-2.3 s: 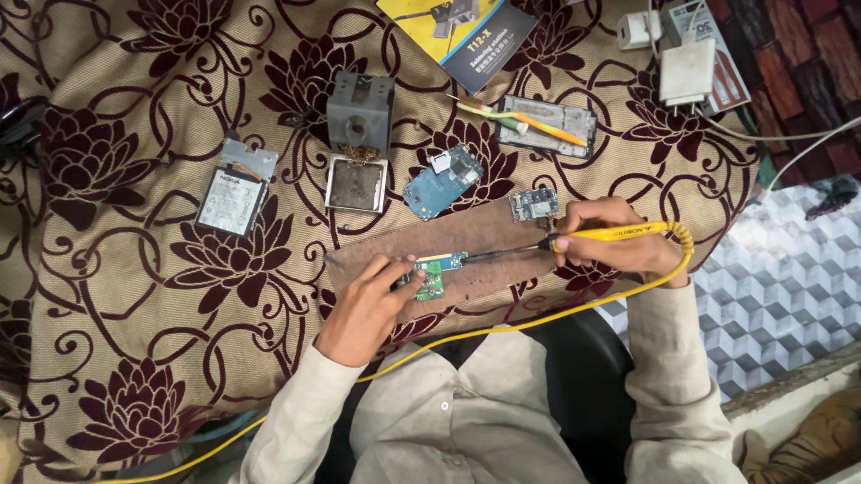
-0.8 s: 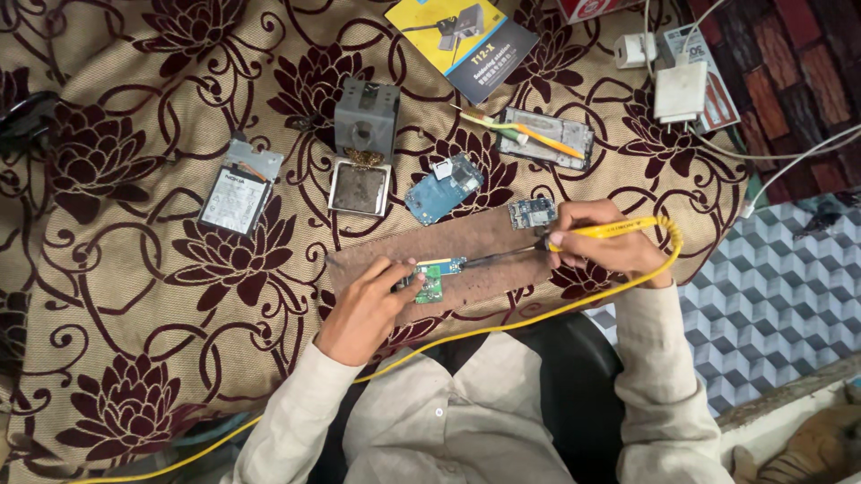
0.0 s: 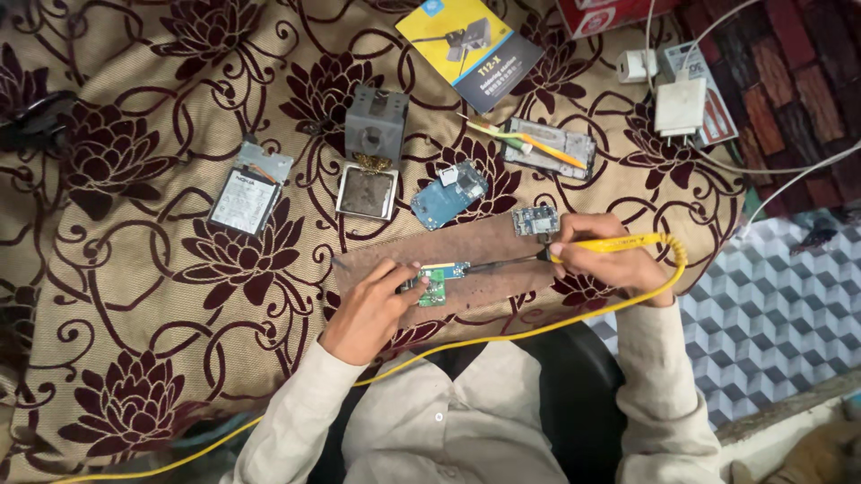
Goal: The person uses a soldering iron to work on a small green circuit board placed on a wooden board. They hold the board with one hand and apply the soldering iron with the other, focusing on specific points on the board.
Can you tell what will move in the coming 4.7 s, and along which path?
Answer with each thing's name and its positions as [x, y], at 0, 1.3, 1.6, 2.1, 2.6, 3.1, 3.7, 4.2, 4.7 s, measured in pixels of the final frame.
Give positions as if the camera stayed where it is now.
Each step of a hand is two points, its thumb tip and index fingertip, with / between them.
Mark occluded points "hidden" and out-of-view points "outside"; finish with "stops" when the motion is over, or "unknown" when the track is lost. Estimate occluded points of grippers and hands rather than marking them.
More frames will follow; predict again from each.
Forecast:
yellow soldering iron: [576, 249] [388, 166] [382, 150] stops
yellow-orange toothbrush: [542, 147] [542, 147] [542, 147] [535, 141] [505, 253] [529, 287] [501, 275] [504, 282] [497, 276]
narrow blue circuit board: [437, 273] [422, 282] [429, 280] [435, 271] stops
left hand: [395, 307]/[425, 281] [398, 316]/[411, 297] [399, 313]/[412, 301] [418, 310]/[426, 294] [418, 308]/[426, 293] [418, 306]/[424, 293] [418, 306]/[431, 284] [418, 307]/[428, 293] [420, 306]/[428, 293]
right hand: [554, 249]/[569, 257] [340, 170]/[348, 148] [412, 166]/[379, 110] [532, 149]/[527, 136] [533, 294]/[510, 271] [557, 325]/[538, 303] [538, 334]/[511, 293] [533, 348]/[515, 304] [528, 337]/[507, 297]

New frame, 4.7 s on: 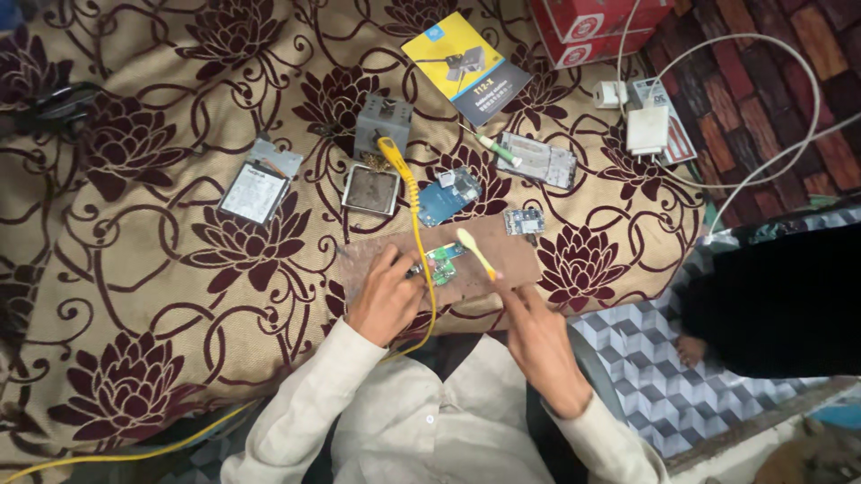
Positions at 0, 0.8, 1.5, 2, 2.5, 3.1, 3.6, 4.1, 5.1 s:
yellow soldering iron: [387, 148] [387, 148] [387, 148] [387, 148] [387, 148] [387, 148] [387, 148] [387, 148] [401, 161]
yellow-orange toothbrush: [488, 269] [507, 278] [548, 179] [570, 160] [553, 163] [567, 175] stops
left hand: [419, 291]/[426, 279] [420, 292]/[428, 277] [422, 289]/[422, 278] [422, 288]/[420, 278] [422, 290]/[431, 254] [446, 407]/[439, 400] [534, 395]/[497, 347] [452, 309]/[398, 204] [380, 228]/[363, 246]
right hand: [519, 323]/[499, 284] [536, 327]/[520, 289] [558, 204]/[558, 173] [570, 164]/[570, 137] [534, 176]/[544, 150] [464, 446]/[426, 376] [467, 363]/[434, 362] [453, 149]/[464, 68] [392, 157]/[396, 148]

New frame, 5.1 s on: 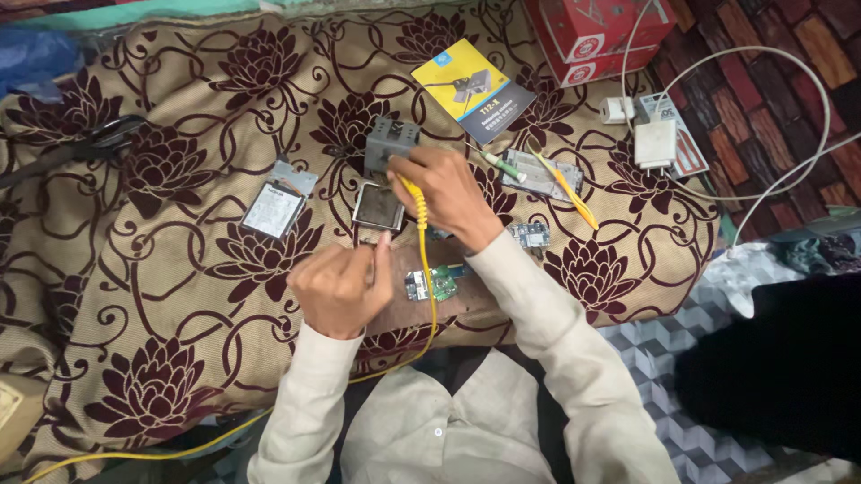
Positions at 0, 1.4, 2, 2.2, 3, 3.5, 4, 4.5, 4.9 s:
yellow soldering iron: [405, 180] [562, 300] [564, 296] [565, 293] [559, 303] [552, 310] [535, 331] [542, 317] [544, 318]
small green circuit board: [441, 284] [438, 277] [438, 276] [438, 278] [436, 266] [437, 256] [437, 248] stops
narrow blue circuit board: [436, 277] [446, 270] [447, 269] [448, 271] [443, 267] [440, 260] [439, 255] stops
left hand: [380, 244]/[366, 260] [440, 299]/[439, 269] [436, 295]/[439, 267] [436, 297]/[437, 268] [414, 284]/[429, 254] [447, 284]/[438, 256] [430, 273]/[433, 246] [414, 274]/[434, 246] [426, 267]/[432, 245]
right hand: [391, 177]/[395, 168] [559, 300]/[565, 302] [561, 293]/[564, 300] [560, 291]/[564, 301] [550, 301]/[559, 307] [539, 306]/[547, 311] [521, 325]/[532, 327] [534, 317]/[538, 313] [534, 319]/[538, 312]

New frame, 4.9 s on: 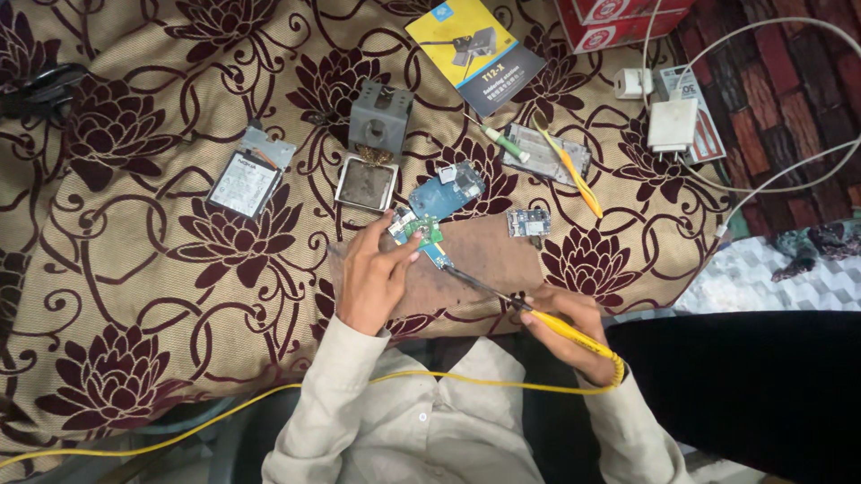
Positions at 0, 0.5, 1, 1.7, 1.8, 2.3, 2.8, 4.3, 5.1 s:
yellow soldering iron: [535, 315] [534, 323] [520, 349] [526, 348] [520, 351] [571, 325] [540, 339] [536, 323] [556, 327]
small green circuit board: [425, 231] [425, 233] [427, 235] [432, 238] [432, 238] [422, 244] [428, 251] [422, 246] [426, 257]
narrow blue circuit board: [424, 242] [423, 242] [426, 246] [430, 249] [430, 249] [425, 256] [432, 256] [427, 240] [433, 263]
left hand: [413, 257]/[420, 234] [414, 258]/[423, 237] [409, 259]/[425, 238] [412, 261]/[428, 241] [410, 260]/[427, 243] [392, 252]/[414, 226] [402, 256]/[400, 237] [415, 274]/[403, 246] [401, 269]/[410, 241]
right hand: [526, 318]/[530, 310] [524, 323]/[531, 324] [509, 340]/[518, 341] [513, 340]/[521, 336] [510, 343]/[518, 338] [572, 328]/[574, 326] [537, 338]/[542, 331] [531, 321]/[536, 313] [553, 328]/[555, 326]

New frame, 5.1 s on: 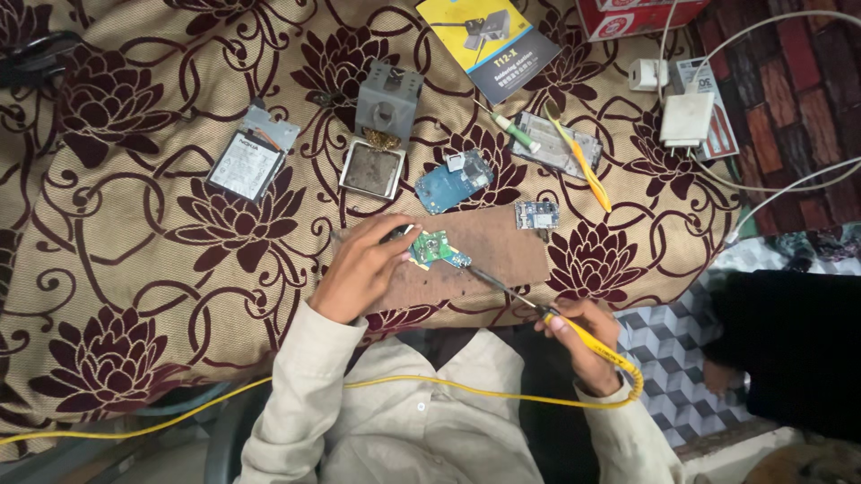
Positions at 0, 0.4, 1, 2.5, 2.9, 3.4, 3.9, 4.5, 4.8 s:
yellow soldering iron: [558, 320] [553, 318] [529, 320] [532, 306] [552, 303] [553, 313] [552, 322] [551, 318] [551, 314]
narrow blue circuit board: [439, 253] [438, 247] [436, 237] [428, 236] [435, 238] [429, 249] stops
left hand: [406, 258]/[416, 229] [410, 260]/[417, 228] [435, 284]/[418, 258] [406, 286]/[428, 251] [415, 271]/[424, 250] [409, 253]/[409, 220] [409, 253]/[415, 228] [416, 252]/[418, 227] [417, 252]/[418, 229]
right hand: [556, 321]/[557, 320] [550, 319]/[550, 317] [523, 317]/[532, 312] [525, 298]/[528, 298] [551, 297]/[553, 298] [546, 309]/[550, 305] [549, 321]/[549, 322] [544, 316]/[544, 323] [543, 314]/[545, 320]

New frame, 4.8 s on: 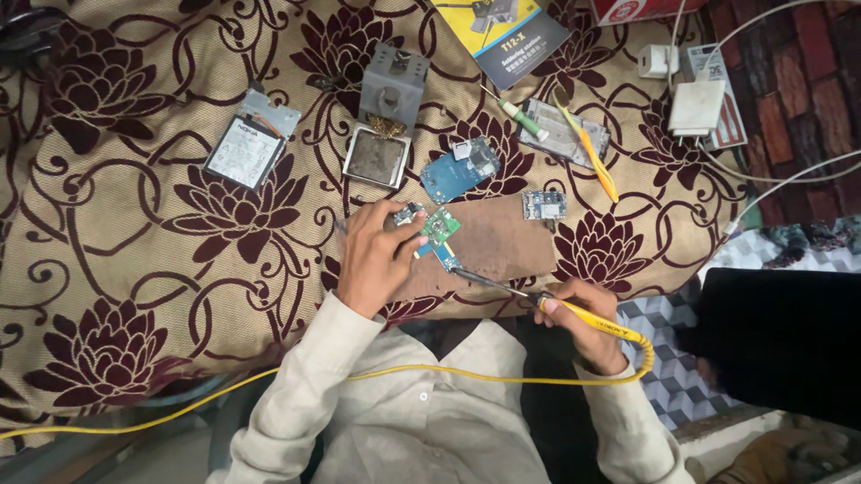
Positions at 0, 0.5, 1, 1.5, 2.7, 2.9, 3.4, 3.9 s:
yellow soldering iron: [558, 304] [558, 292] [553, 263] [547, 261] [553, 259] stops
small green circuit board: [439, 226] [442, 227] [450, 232] [462, 236] stops
left hand: [424, 242]/[425, 218] [427, 241]/[424, 218] [431, 235]/[430, 217] [440, 226]/[435, 205] [445, 221]/[435, 195] stops
right hand: [550, 304]/[552, 310] [551, 288]/[552, 295] [545, 259]/[553, 269] [537, 256]/[546, 259] [545, 250]/[554, 261] stops

